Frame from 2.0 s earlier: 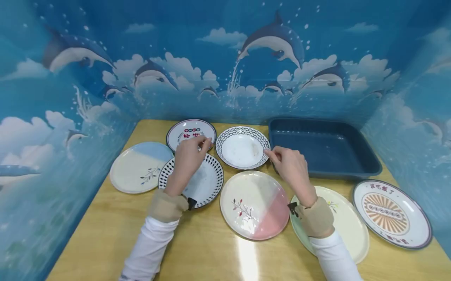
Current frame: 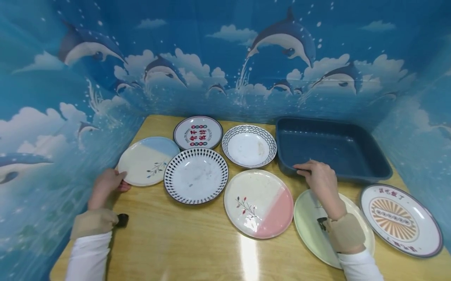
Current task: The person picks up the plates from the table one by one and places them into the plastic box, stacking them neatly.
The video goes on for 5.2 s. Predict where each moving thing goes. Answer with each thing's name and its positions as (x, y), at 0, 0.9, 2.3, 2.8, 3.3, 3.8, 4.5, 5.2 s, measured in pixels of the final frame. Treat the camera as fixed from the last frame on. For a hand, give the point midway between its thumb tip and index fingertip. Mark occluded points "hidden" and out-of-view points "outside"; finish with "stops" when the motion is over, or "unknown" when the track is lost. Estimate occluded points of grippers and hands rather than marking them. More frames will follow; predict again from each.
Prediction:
cream and blue plate: (149, 162) hidden (145, 148) (168, 142) (205, 144) (238, 156) (252, 168) (267, 164)
right hand: (296, 169) (296, 169) (297, 169) (297, 169) (291, 167) (275, 158) (283, 172) (302, 164)

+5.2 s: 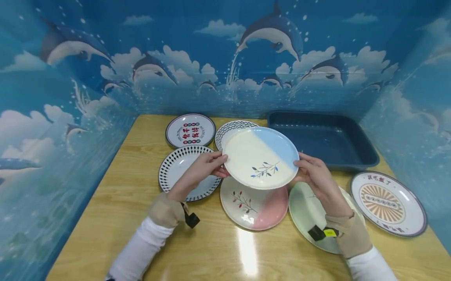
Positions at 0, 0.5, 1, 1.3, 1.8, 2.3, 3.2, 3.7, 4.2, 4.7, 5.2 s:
cream and blue plate: (261, 158) (291, 134) (311, 132) (310, 138) (303, 140) (299, 143) stops
left hand: (229, 158) (251, 145) (272, 142) (274, 142) (275, 142) (275, 143) (275, 144) (251, 133) (180, 134) (158, 163) (164, 175)
right hand: (294, 156) (323, 138) (338, 137) (337, 140) (331, 142) (322, 153) (323, 153) (307, 153) (298, 162) stops

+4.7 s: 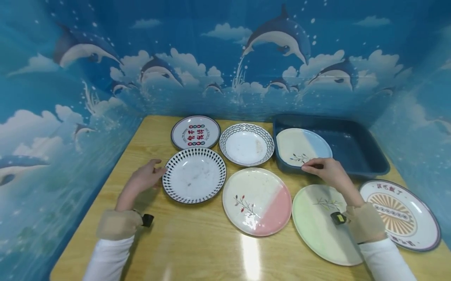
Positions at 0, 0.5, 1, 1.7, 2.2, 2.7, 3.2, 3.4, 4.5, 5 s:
white dish with black diamond rim: (195, 176) (194, 176) (195, 175) (195, 170) (212, 153) (240, 151) (248, 164) (248, 164) (272, 150) (305, 134)
left hand: (162, 164) (168, 175) (167, 175) (167, 171) (183, 154) (210, 149) (219, 157) (219, 159) (240, 142) (264, 137)
right hand: (302, 168) (302, 168) (302, 167) (302, 168) (302, 166) (286, 156) (279, 168) (279, 168) (305, 156) (337, 143)

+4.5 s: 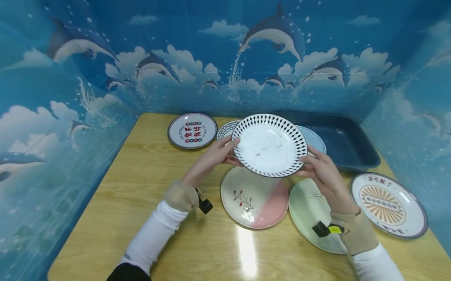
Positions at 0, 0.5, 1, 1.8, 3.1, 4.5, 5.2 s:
white dish with black diamond rim: (269, 145) (300, 130) (316, 131) (309, 140) (301, 142) stops
left hand: (238, 137) (261, 132) (272, 142) (275, 142) (275, 142) (187, 119) (172, 138)
right hand: (301, 150) (331, 138) (343, 139) (337, 144) (321, 156) (307, 162) (306, 164)

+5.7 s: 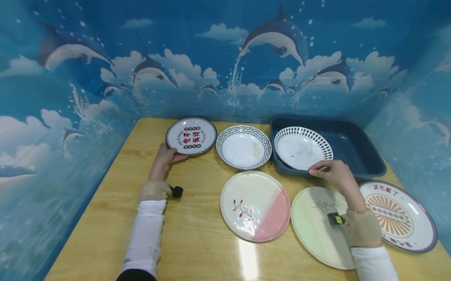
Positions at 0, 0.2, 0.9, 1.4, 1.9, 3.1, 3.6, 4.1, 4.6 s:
small white plate with red characters: (192, 137) (191, 136) (186, 130) (207, 128) (235, 136) (256, 154) (264, 152) (288, 138) (320, 138)
left hand: (173, 146) (172, 146) (164, 137) (180, 132) (205, 133) (224, 147) (232, 144) (250, 146) (270, 147)
right hand: (309, 172) (310, 172) (310, 172) (307, 168) (287, 141) (287, 151) (295, 149) (321, 141) (350, 141)

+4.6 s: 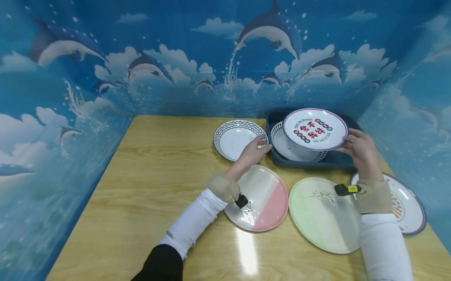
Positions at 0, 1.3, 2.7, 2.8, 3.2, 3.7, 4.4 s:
small white plate with red characters: (315, 130) (302, 142) (298, 141) stops
left hand: (268, 140) (272, 144) (269, 145) (265, 145) (231, 141) (218, 148) (219, 147)
right hand: (344, 132) (330, 140) (322, 147) (321, 149) (314, 162) stops

